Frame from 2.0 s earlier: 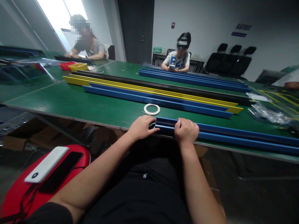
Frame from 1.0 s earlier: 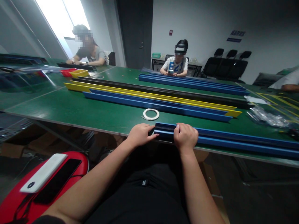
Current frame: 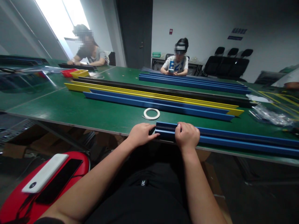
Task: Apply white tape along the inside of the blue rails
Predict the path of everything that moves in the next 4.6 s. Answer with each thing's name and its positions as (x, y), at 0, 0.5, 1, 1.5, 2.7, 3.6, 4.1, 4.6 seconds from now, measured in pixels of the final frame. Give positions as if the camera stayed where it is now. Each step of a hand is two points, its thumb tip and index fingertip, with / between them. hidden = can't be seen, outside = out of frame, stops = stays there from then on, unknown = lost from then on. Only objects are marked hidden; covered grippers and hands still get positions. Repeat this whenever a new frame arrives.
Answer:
long blue channel rail: (224, 139) (224, 139) (225, 139) (227, 139) (227, 139) (222, 138) (215, 137) (213, 137)
right hand: (179, 126)/(178, 125) (180, 125)/(178, 125) (180, 126)/(178, 125) (180, 126)/(178, 125) (180, 125)/(179, 126) (173, 128)/(171, 127) (164, 132)/(160, 129) (162, 132)/(159, 129)

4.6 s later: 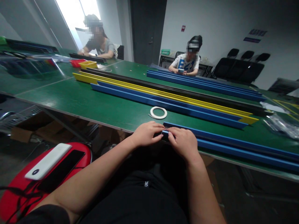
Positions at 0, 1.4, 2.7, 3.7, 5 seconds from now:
long blue channel rail: (229, 146) (239, 148) (233, 147) stops
left hand: (163, 136)/(168, 131) (166, 128)/(166, 128) (169, 127)/(168, 128) stops
right hand: (170, 133)/(166, 131) (172, 131)/(170, 130) (173, 130)/(169, 126) (174, 130)/(169, 129) (174, 129)/(171, 127)

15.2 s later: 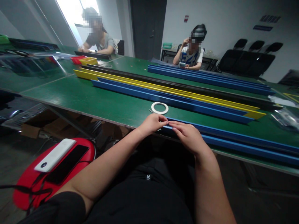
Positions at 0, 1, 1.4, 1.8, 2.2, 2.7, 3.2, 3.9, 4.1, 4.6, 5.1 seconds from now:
left hand: (169, 123)/(169, 124) (167, 123)/(167, 124) (168, 123)/(167, 124) (169, 123)/(169, 123) (168, 123)/(168, 124) (167, 123)/(167, 124) (167, 123)/(167, 124) (170, 122)/(165, 125) (169, 122)/(165, 125) (165, 122)/(162, 124) (164, 122)/(161, 124)
right hand: (174, 128)/(166, 124) (173, 128)/(167, 123) (174, 128)/(167, 123) (174, 127)/(167, 123) (173, 129)/(166, 126) (173, 127)/(167, 124) (175, 125)/(170, 124) (175, 124)/(171, 125) (175, 124)/(171, 125) stops

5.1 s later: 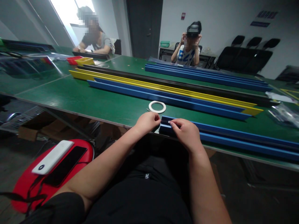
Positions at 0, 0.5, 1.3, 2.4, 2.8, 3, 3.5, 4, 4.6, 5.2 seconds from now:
long blue channel rail: (230, 139) (230, 139) (231, 139) (240, 143) (242, 144) (242, 144) (242, 145) (233, 144) (223, 140) (215, 140)
thin white tape backing strip: (170, 122) (170, 122) (171, 121) (191, 127) (196, 129) (198, 133) (216, 132) (215, 138) (219, 135) (224, 138)
left hand: (161, 121)/(159, 122) (160, 120)/(160, 118) (161, 121)/(160, 120) (159, 116)/(163, 114) (192, 136)/(188, 120) (192, 136)/(183, 123) (186, 138)/(179, 122) (150, 130)/(150, 115) (195, 143)/(191, 123) (193, 141)/(183, 127)
right hand: (173, 123)/(170, 124) (174, 122)/(171, 123) (173, 122)/(172, 122) (201, 118)/(205, 111) (200, 128)/(200, 127) (202, 134)/(201, 135) (220, 124)/(228, 138) (220, 125)/(224, 133) (217, 130)/(220, 139) (229, 125)/(233, 135)

